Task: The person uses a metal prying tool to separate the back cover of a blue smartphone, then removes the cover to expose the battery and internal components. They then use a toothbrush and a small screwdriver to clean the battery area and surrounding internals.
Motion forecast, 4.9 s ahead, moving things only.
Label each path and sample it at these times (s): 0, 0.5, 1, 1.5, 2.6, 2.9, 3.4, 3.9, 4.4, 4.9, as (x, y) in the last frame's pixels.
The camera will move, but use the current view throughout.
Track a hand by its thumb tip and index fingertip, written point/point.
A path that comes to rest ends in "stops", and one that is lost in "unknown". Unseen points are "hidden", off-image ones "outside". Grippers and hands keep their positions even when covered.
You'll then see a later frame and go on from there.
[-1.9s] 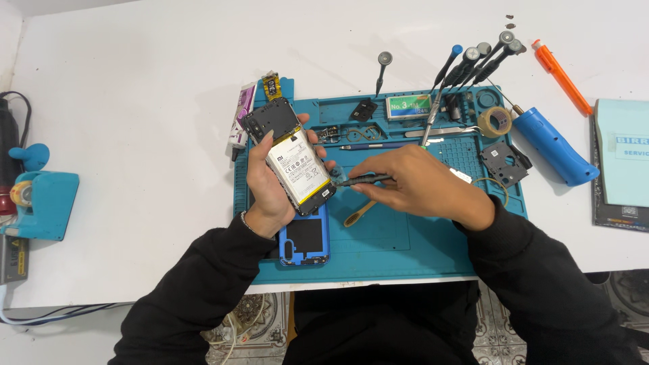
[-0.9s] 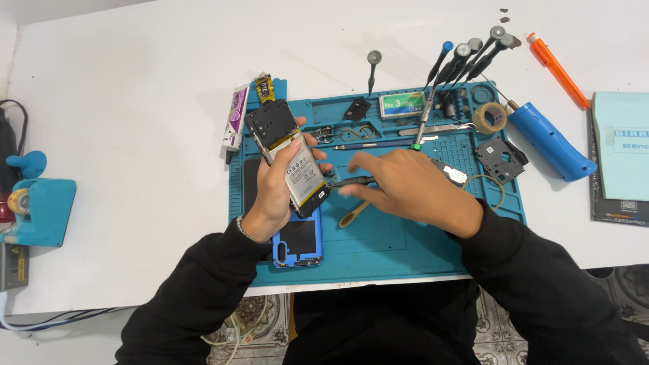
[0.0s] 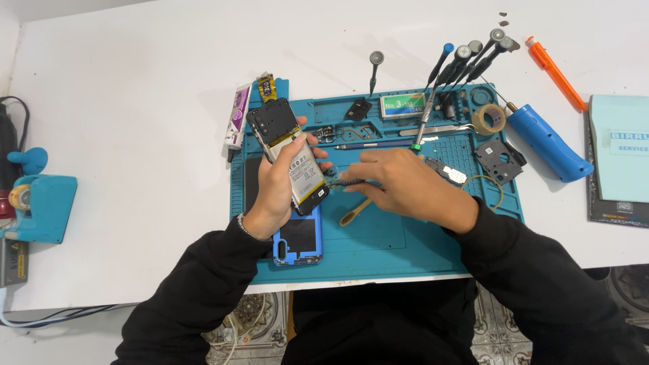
small black precision screwdriver: (361, 181) (351, 180) (358, 181) (359, 180) (375, 164) (365, 180) (363, 184) (358, 186) (359, 191) (355, 191)
right hand: (352, 192)/(348, 182) (363, 194)/(364, 192) (355, 195)/(356, 164) (354, 194)/(357, 154) (360, 177)/(371, 164) (347, 195)/(358, 184) (344, 197)/(357, 186) (342, 200)/(351, 185) (340, 199)/(351, 191) (344, 214)/(335, 168)

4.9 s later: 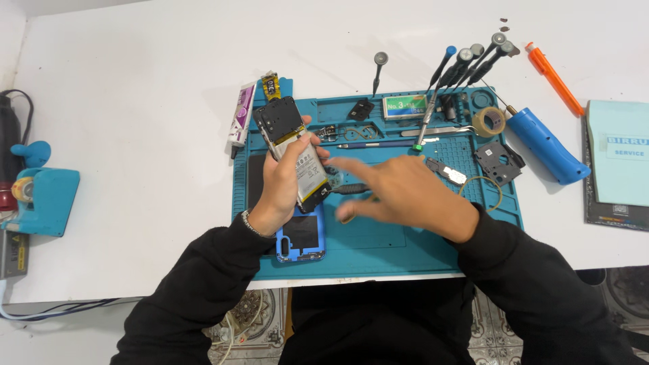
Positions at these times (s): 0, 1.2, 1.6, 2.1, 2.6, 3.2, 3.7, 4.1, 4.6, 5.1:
opened smartphone with exposed battery: (293, 155) (293, 156) (301, 162) (307, 165) (305, 164) (304, 164) (306, 165) (312, 171) stops
small black precision screwdriver: (357, 189) (373, 173) (378, 167) (382, 164) (382, 165) (379, 166) (379, 171) (380, 172) (381, 170) (387, 163)
left hand: (303, 136)/(310, 118) (303, 138)/(307, 119) (298, 151)/(325, 123) (307, 151)/(331, 129) (301, 154)/(329, 127) (304, 154)/(327, 127) (302, 162)/(331, 129) (307, 166)/(340, 137) (307, 165)/(343, 138) (308, 160)/(341, 138)
right hand: (346, 212)/(337, 166) (358, 185)/(366, 170) (365, 174)/(373, 161) (370, 171)/(378, 160) (366, 168)/(380, 162) (361, 166)/(378, 164) (366, 166)/(384, 168) (367, 166)/(385, 170) (367, 163)/(387, 168) (374, 155)/(393, 162)

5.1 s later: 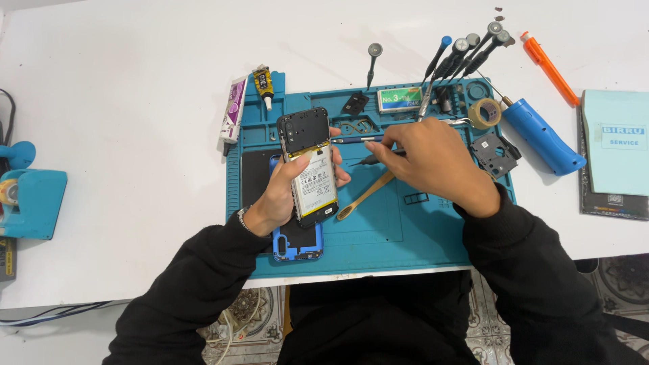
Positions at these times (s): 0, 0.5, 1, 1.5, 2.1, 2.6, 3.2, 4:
small black precision screwdriver: (383, 157) (382, 156) (377, 169) (377, 168) (376, 165) (377, 165) (380, 161) (375, 170)
right hand: (370, 149)/(389, 156) (368, 148)/(382, 153) (363, 166)/(381, 166) (365, 162)/(383, 163) (361, 162)/(379, 161) (363, 162)/(380, 163) (366, 158)/(384, 160) (360, 167)/(378, 166)

